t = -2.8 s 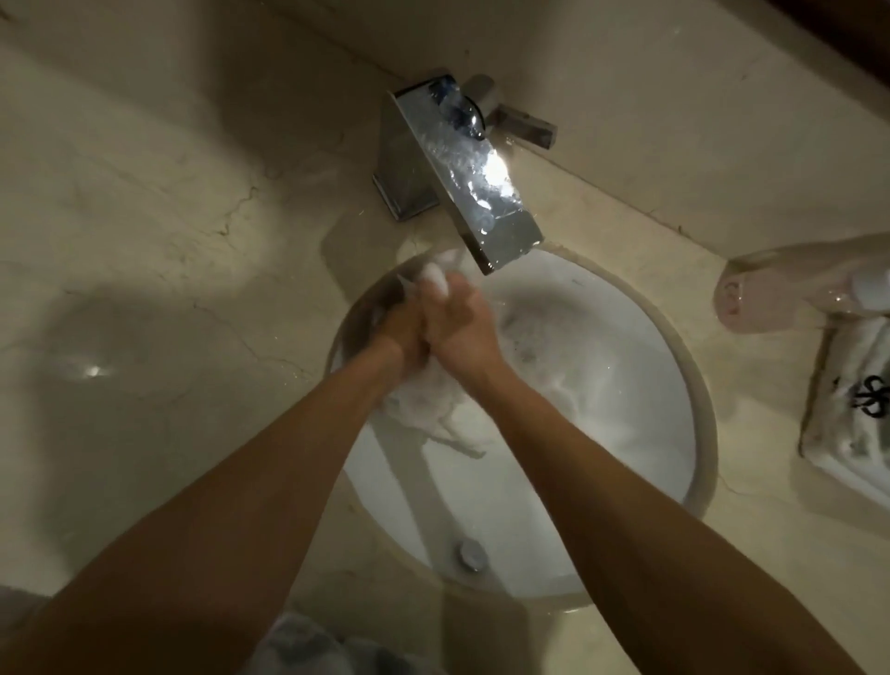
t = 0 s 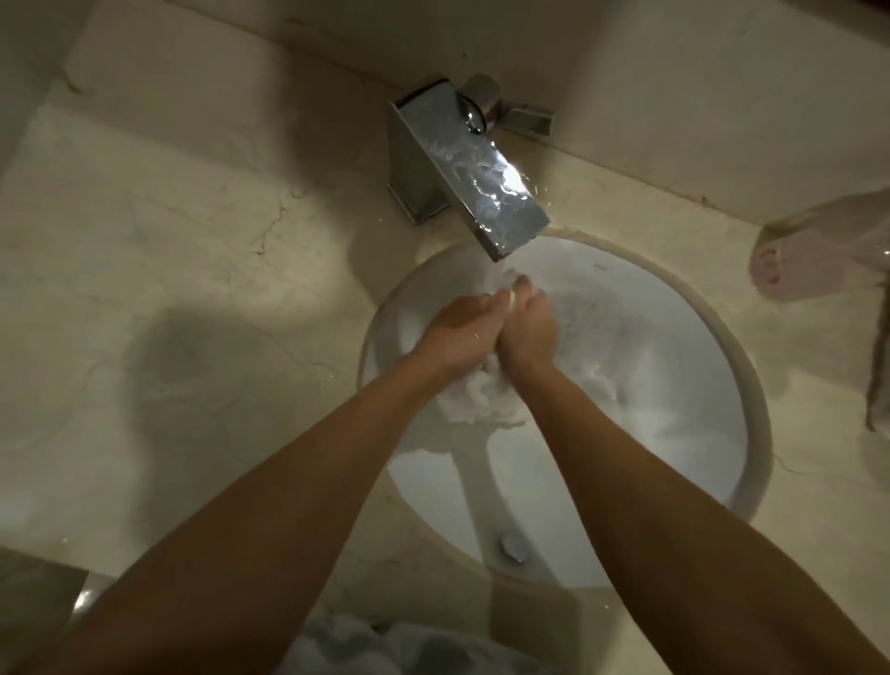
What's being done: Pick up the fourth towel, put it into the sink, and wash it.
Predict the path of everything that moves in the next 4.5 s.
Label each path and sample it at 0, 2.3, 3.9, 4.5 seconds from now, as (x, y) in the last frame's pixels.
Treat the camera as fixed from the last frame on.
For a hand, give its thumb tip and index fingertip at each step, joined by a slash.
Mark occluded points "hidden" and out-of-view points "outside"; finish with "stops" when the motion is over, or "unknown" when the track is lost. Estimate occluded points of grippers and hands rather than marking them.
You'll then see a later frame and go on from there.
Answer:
wet white towel: (484, 383) (473, 393) (465, 375) (482, 387)
left hand: (504, 283)/(510, 314) (485, 289)/(491, 325) (455, 279)/(463, 292) (454, 323)/(472, 332)
right hand: (504, 270)/(496, 301) (501, 283)/(484, 302) (477, 282)/(459, 313) (532, 341)/(486, 362)

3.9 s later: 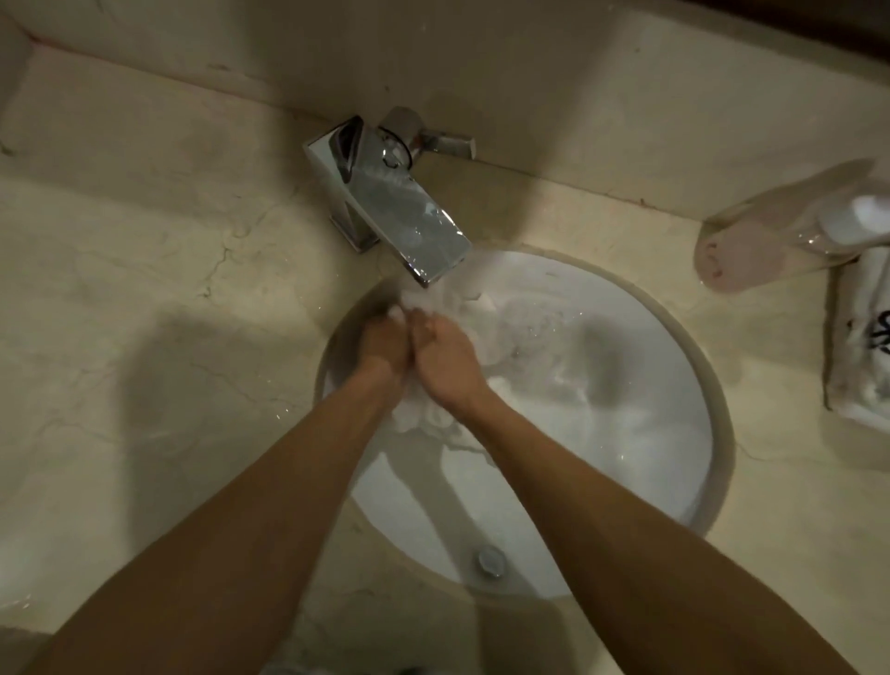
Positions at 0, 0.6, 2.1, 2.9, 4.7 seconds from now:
wet white towel: (428, 397) (441, 409) (445, 405) (458, 401) (430, 392)
left hand: (409, 303)/(421, 313) (406, 349)/(428, 354) (466, 335)/(446, 310) (443, 367)/(398, 343) (412, 327)/(427, 330)
right hand: (428, 305)/(417, 335) (486, 359)/(445, 383) (430, 273)/(434, 286) (506, 365)/(473, 366) (465, 327)/(446, 336)

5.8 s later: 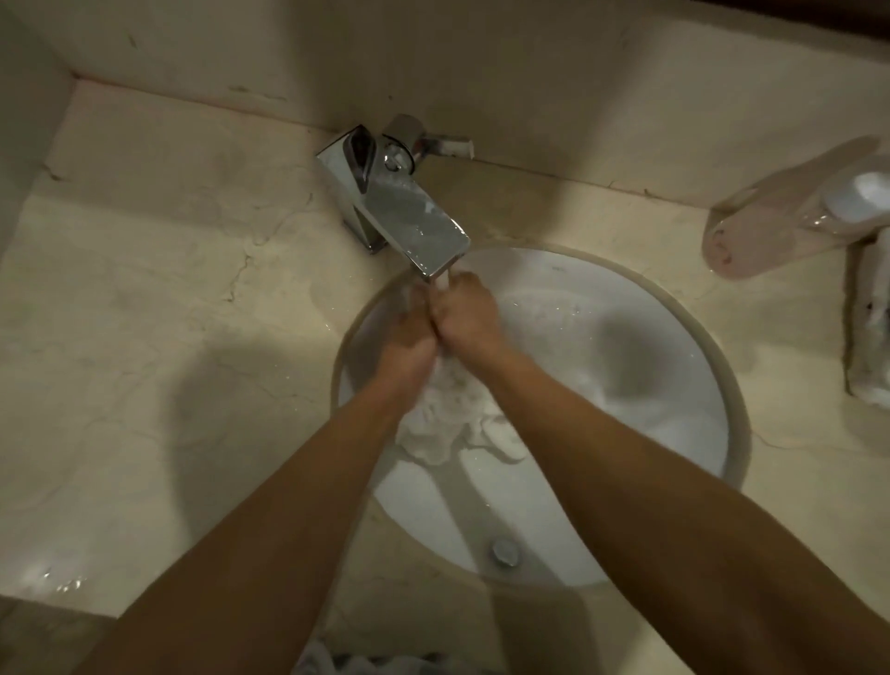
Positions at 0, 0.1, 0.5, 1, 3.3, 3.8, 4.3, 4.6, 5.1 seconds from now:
wet white towel: (442, 402) (441, 403) (471, 391) (443, 395) (453, 387) (491, 469) (479, 427) (464, 402) (452, 390)

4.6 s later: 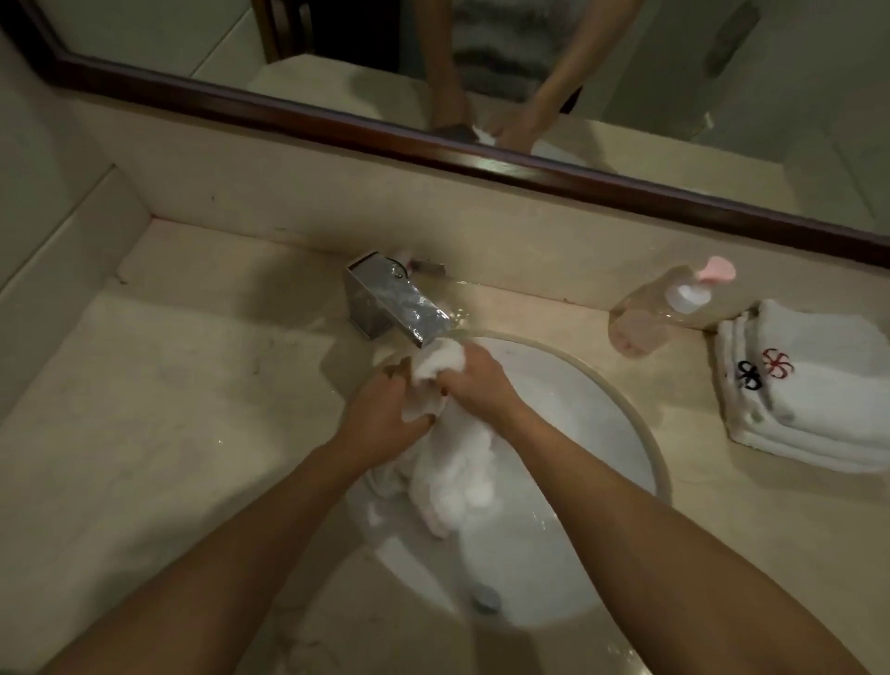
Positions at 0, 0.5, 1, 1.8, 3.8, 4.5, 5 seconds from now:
wet white towel: (445, 445) (434, 439) (465, 428) (448, 405) (441, 416) (452, 446) (431, 431)
left hand: (437, 411)/(417, 371) (431, 379)/(410, 368) (466, 396)/(458, 373) (466, 403)/(452, 354) (417, 354)/(427, 358) (434, 393)/(438, 419) (405, 368)/(427, 398)
right hand: (430, 376)/(428, 363) (406, 383)/(397, 357) (467, 397)/(479, 371) (444, 396)/(441, 365) (431, 437)/(441, 417) (443, 426)/(446, 417) (413, 353)/(429, 363)

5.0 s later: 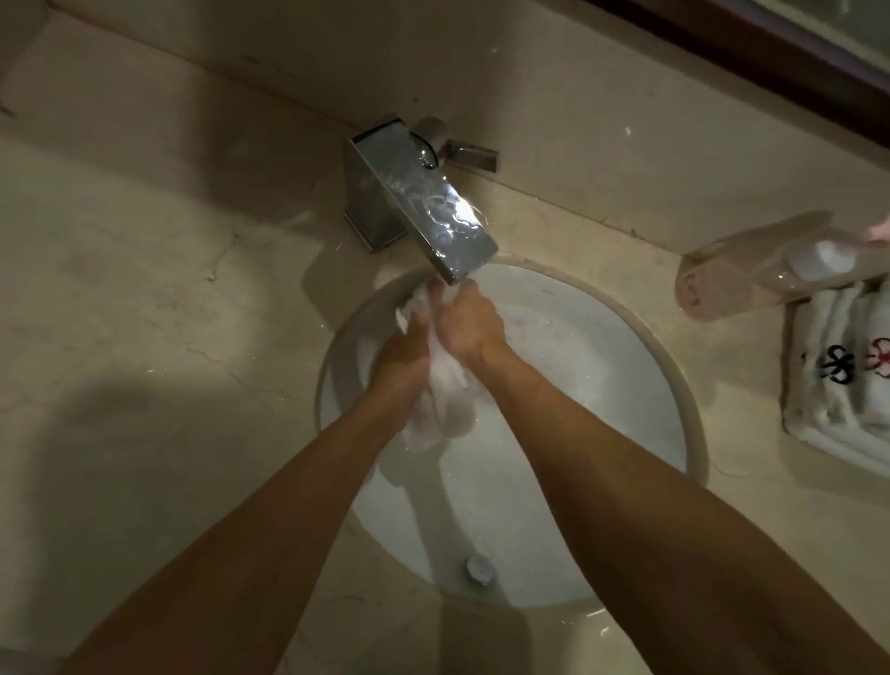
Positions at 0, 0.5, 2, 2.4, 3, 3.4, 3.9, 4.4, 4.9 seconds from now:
wet white towel: (439, 379) (423, 371) (437, 394) (442, 377) (458, 401) (497, 406) (478, 386) (600, 414) (601, 361)
left hand: (417, 296)/(439, 337) (417, 305)/(429, 313) (420, 312)/(440, 334) (439, 335)/(430, 315) (449, 364)/(446, 363) (506, 391)/(520, 357) (499, 383)/(551, 331) (555, 406)/(610, 331) (645, 319)/(666, 283)
right hand: (430, 279)/(446, 291) (410, 312)/(426, 323) (446, 349)/(440, 343) (454, 313)/(456, 330) (482, 449)/(473, 409) (465, 486)/(507, 391) (457, 408)/(459, 361) (560, 405)/(573, 318) (602, 385)/(606, 335)

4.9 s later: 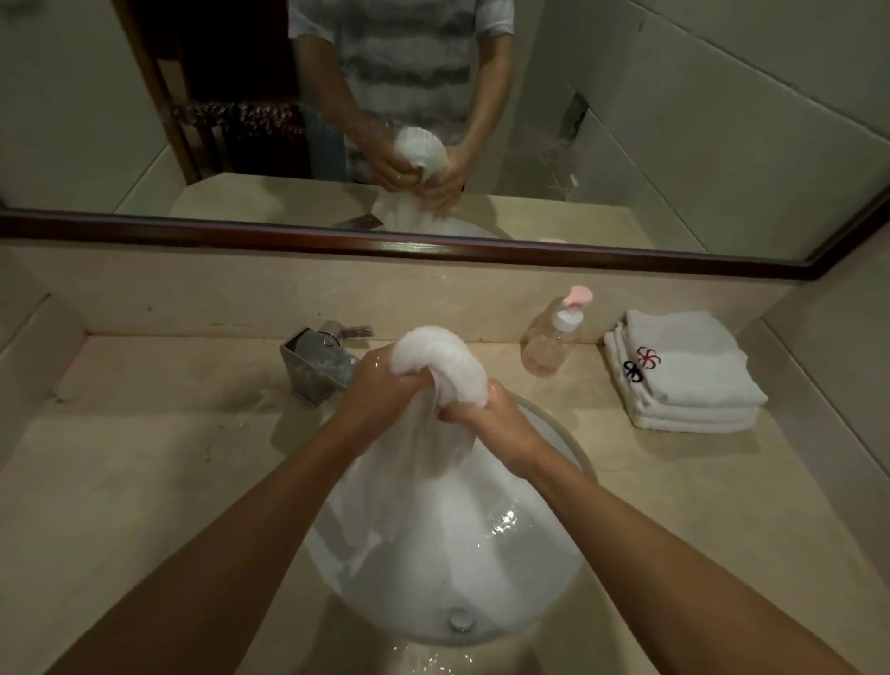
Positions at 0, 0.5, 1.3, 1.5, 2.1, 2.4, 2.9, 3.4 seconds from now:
wet white towel: (428, 404) (438, 388) (427, 435) (451, 462) (412, 469) (405, 460) (378, 460) (373, 445)
left hand: (428, 375)/(434, 358) (438, 368)/(441, 326) (378, 435)/(356, 447) (461, 495)/(419, 388) (403, 431)/(405, 437) (380, 429)/(392, 443) (359, 423)/(383, 421) (332, 443)/(367, 426)
right hand: (439, 417)/(433, 393) (408, 394)/(421, 368) (423, 441)/(431, 399) (428, 453)/(421, 413) (425, 455)/(413, 465) (386, 454)/(409, 446) (353, 442)/(380, 418) (343, 456)/(372, 424)

